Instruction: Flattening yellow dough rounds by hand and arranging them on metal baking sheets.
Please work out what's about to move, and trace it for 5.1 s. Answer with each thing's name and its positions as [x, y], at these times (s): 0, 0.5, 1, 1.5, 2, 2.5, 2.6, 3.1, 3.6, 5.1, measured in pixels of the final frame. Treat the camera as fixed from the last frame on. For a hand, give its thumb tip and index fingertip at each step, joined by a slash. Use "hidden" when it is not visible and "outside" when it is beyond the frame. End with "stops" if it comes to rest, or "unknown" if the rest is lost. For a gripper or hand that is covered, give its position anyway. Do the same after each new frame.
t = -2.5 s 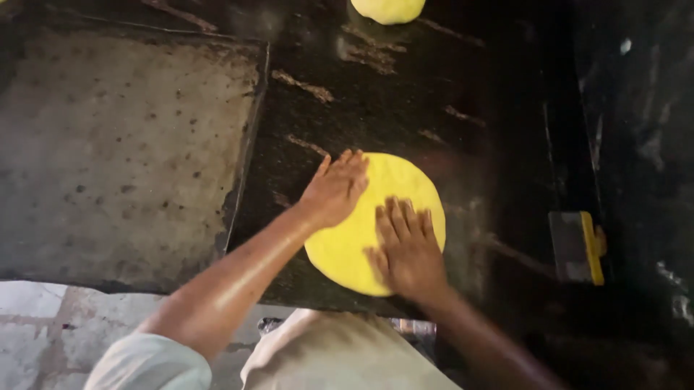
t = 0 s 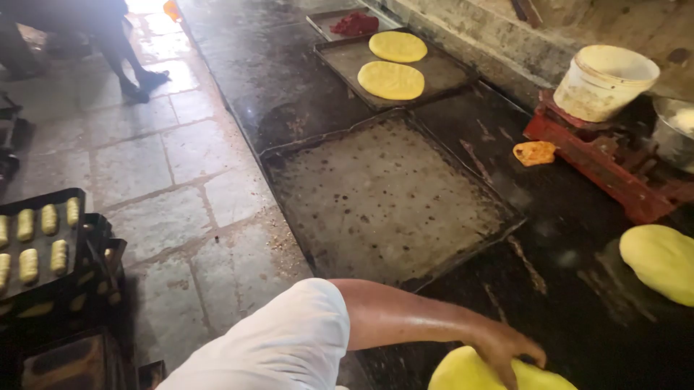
yellow dough round: [501, 377] [503, 380] outside [415, 183] [391, 155] [397, 159] [400, 165] [395, 157] [390, 146] [387, 148]
left hand: outside/[538, 368] outside/[541, 380] [485, 385]/[526, 370] [382, 166]/[403, 146] [357, 145]/[357, 130] [385, 137]/[388, 126] [398, 128]/[398, 127] [389, 125]/[396, 116] [378, 110]/[383, 97] [493, 263]/[500, 248]

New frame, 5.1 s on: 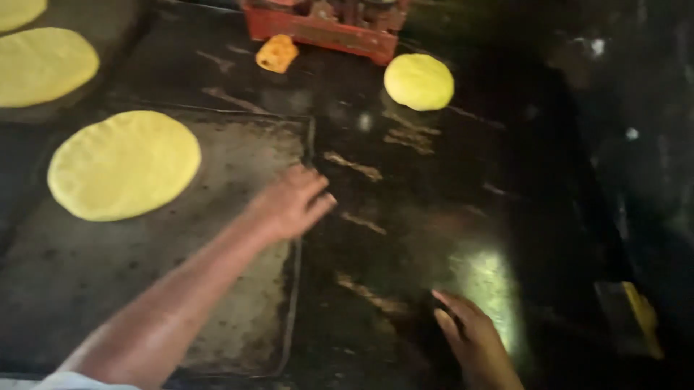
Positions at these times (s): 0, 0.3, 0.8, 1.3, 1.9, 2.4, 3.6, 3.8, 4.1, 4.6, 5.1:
yellow dough round: [419, 81] [419, 81] [415, 83] [413, 85] [457, 178] [422, 318] [415, 310] [412, 314] [412, 314] [401, 319] [384, 346]
left hand: [327, 200]/[321, 179] [396, 233]/[382, 203] [398, 235]/[381, 203] [401, 238]/[385, 205] [360, 209]/[342, 182] [354, 202]/[347, 185] [213, 357]/[224, 311] [206, 360]/[219, 315] [192, 373]/[206, 326] [199, 359]/[215, 310] [243, 373]/[254, 324]
right hand: [436, 312]/[436, 290] [436, 249]/[444, 218] [447, 77]/[448, 86] [423, 65]/[428, 64] [495, 162]/[481, 144] [472, 285]/[472, 244] [410, 282]/[418, 260] [423, 250]/[444, 223] [423, 236]/[441, 211] [379, 242]/[391, 215] [367, 259]/[385, 226]

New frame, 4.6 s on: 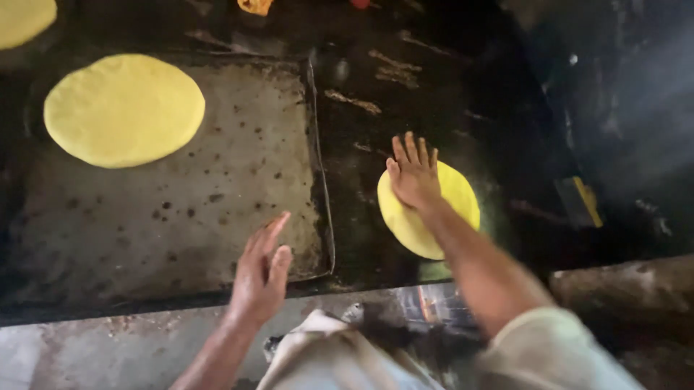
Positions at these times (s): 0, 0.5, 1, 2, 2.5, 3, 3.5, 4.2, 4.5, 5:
yellow dough round: [428, 209] [431, 215] [433, 211] [429, 210] [435, 210] [432, 207] [440, 217] [435, 211] stops
left hand: [289, 242]/[285, 211] [328, 247]/[326, 213] [347, 237]/[346, 206] [326, 230]/[328, 209] [318, 241]/[319, 220] [318, 240]/[319, 219] [344, 238]/[346, 216] [392, 226]/[392, 201] [415, 218]/[413, 191] [435, 210]/[430, 181]
right hand: [393, 159]/[399, 137] [391, 169]/[402, 141] [416, 206]/[432, 177] [435, 179]/[452, 152] [427, 138]/[436, 121] [388, 159]/[394, 137] [391, 168]/[400, 141] [413, 208]/[428, 183] [429, 212]/[444, 188] [438, 216]/[448, 190]

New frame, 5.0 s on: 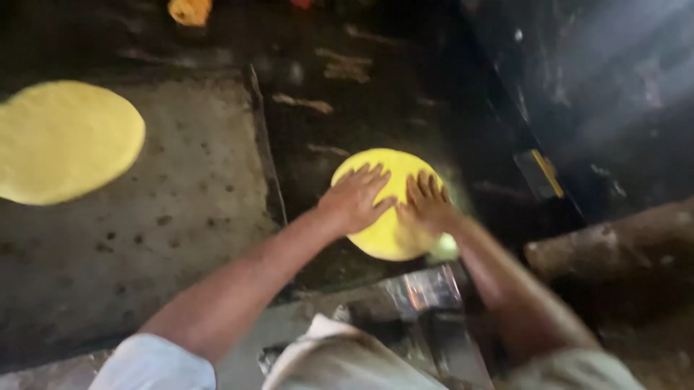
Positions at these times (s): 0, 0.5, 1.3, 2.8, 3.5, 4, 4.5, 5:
yellow dough round: [387, 204] [407, 207] [432, 197] [463, 201] [429, 191] [422, 196] [418, 201] [426, 190]
left hand: [389, 205]/[382, 176] [384, 200]/[376, 174] [386, 228]/[368, 195] [381, 198]/[362, 164] [403, 216]/[384, 184] [415, 215]/[397, 185] [368, 174]/[343, 160] [365, 165]/[350, 140]
right hand: [400, 208]/[407, 181] [399, 182]/[399, 157] [364, 177]/[360, 146] [370, 239]/[362, 207] [409, 204]/[406, 173] [414, 174]/[403, 153] [394, 173]/[395, 162] [398, 163]/[393, 126]

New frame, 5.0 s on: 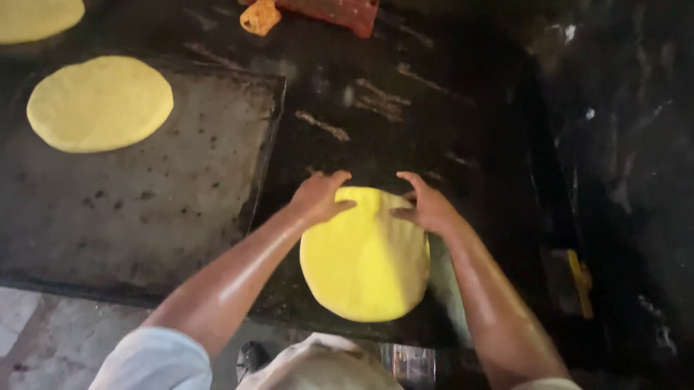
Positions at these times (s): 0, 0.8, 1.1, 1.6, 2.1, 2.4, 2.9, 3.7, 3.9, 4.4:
yellow dough round: [364, 253] [366, 250] [367, 253] [363, 256] [366, 254] [369, 254] [374, 263] [149, 198] [138, 202] [157, 197]
left hand: [354, 205]/[348, 174] [360, 250]/[353, 209] [355, 279]/[352, 234] [346, 335]/[349, 285] [341, 220]/[324, 192] [349, 220]/[334, 203] [338, 248]/[345, 210] [70, 218]/[60, 188] [88, 232]/[52, 201] [85, 213]/[73, 197]
right hand: [392, 214]/[402, 173] [392, 247]/[398, 216] [390, 268]/[398, 232] [368, 322]/[370, 278] [407, 232]/[421, 210] [405, 226]/[414, 222] [412, 258]/[416, 228] [198, 160]/[207, 136] [173, 175]/[178, 138] [129, 185]/[129, 149]

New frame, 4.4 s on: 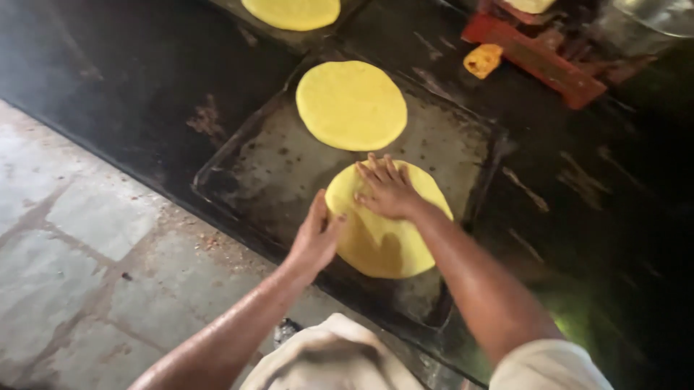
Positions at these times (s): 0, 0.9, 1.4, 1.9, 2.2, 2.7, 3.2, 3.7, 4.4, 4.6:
left hand: [342, 218]/[321, 194] [344, 204]/[327, 185] [362, 228]/[351, 190] [293, 209]/[278, 175] [301, 217]/[284, 181] [362, 219]/[355, 181] [377, 262]/[378, 223] [408, 220]/[404, 183] [397, 223]/[391, 179] [390, 215]/[383, 180]
right hand: [360, 195]/[364, 161] [437, 206]/[445, 188] [387, 194]/[396, 160] [337, 189]/[339, 158] [327, 203]/[330, 171] [377, 193]/[383, 166] [391, 258]/[390, 220] [446, 253]/[446, 235] [444, 272]/[462, 248] [451, 275]/[474, 253]

